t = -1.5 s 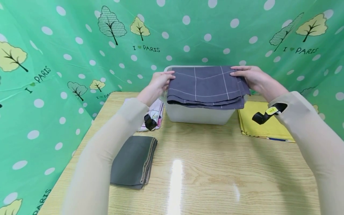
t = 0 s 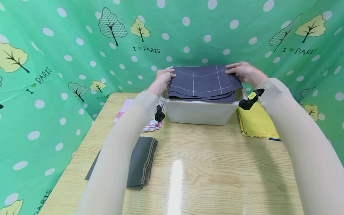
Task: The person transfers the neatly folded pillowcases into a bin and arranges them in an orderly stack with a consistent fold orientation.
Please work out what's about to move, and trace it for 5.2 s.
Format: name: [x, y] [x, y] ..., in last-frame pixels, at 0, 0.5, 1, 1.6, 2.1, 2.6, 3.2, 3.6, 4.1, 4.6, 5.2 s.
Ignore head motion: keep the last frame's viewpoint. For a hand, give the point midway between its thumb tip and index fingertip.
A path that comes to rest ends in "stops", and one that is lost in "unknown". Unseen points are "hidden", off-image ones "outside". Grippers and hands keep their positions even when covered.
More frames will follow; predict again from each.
dark purple checked pillowcase: [204, 83] [204, 84] [197, 95] stops
left hand: [173, 71] [173, 73] [173, 72] [178, 74] [185, 77] [192, 84] [208, 96] [217, 105] [228, 118] [234, 126] [238, 127]
right hand: [223, 68] [223, 69] [230, 70] [232, 72] [239, 75] [251, 81] [265, 89] [271, 95] [278, 104] [285, 111] [294, 117]

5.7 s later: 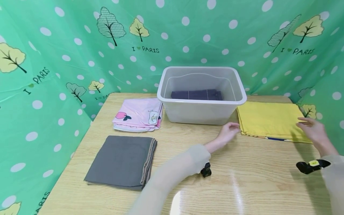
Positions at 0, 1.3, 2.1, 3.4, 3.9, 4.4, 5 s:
yellow folded pillowcase: [271, 121] [273, 121] [272, 121] [271, 129] [273, 134] [277, 140] [280, 148]
left hand: [240, 128] [246, 124] [244, 121] [240, 131] [242, 135] [243, 138] [246, 146]
right hand: [298, 120] [307, 124] [305, 126] [297, 132] unknown

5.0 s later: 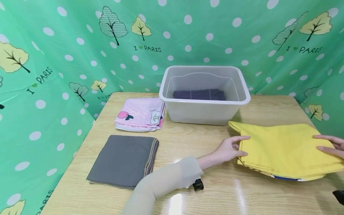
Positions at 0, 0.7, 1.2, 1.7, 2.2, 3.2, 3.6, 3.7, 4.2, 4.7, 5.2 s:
yellow folded pillowcase: [285, 150] [272, 150] [259, 148] [246, 145] [237, 142] [229, 134] [227, 124] [226, 121] [220, 104] [216, 93] [212, 85]
left hand: [249, 147] [231, 148] [216, 145] [202, 140] [190, 137] [175, 131] [173, 120] [173, 117] [174, 100] [175, 86] [173, 79]
right hand: [317, 140] [304, 139] [292, 139] [281, 135] [274, 132] [274, 127] [273, 116] [271, 113] [261, 94] [252, 81] [244, 74]

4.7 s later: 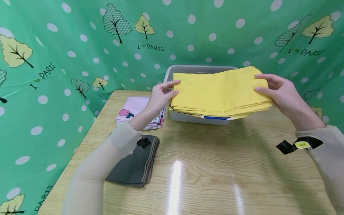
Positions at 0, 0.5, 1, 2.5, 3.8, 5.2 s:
yellow folded pillowcase: [218, 93] [214, 85] [211, 81] [209, 82] [201, 94] [201, 94]
left hand: [177, 85] [176, 78] [174, 73] [176, 73] [171, 81] [150, 104]
right hand: [254, 82] [246, 74] [241, 69] [235, 71] [232, 80] [201, 108]

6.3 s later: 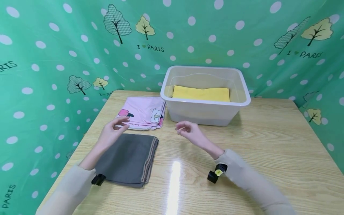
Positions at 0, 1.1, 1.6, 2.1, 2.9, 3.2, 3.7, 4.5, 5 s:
gray pillowcase with tan trim: [124, 158] [124, 158] [124, 158] [124, 158] [125, 157] [125, 156] [125, 157] [127, 157] [134, 154]
left hand: [126, 121] [110, 136] [104, 141] [100, 144] [100, 147] [101, 147] [103, 148] [105, 148] [111, 145]
right hand: [175, 130] [161, 143] [157, 147] [155, 149] [151, 153] [149, 152] [145, 154] [148, 153] [156, 148]

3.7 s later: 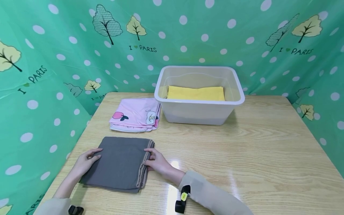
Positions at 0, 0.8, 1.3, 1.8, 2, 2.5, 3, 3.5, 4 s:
gray pillowcase with tan trim: [118, 162] [121, 162] [128, 159] [137, 156] [140, 154] [150, 152] [160, 150] [171, 148] [180, 146]
left hand: [97, 153] [99, 152] [105, 149] [113, 146] [116, 144] [125, 142] [134, 140] [144, 138] [150, 135]
right hand: [141, 157] [143, 155] [152, 150] [161, 147] [165, 146] [175, 144] [185, 140] [197, 138] [207, 134]

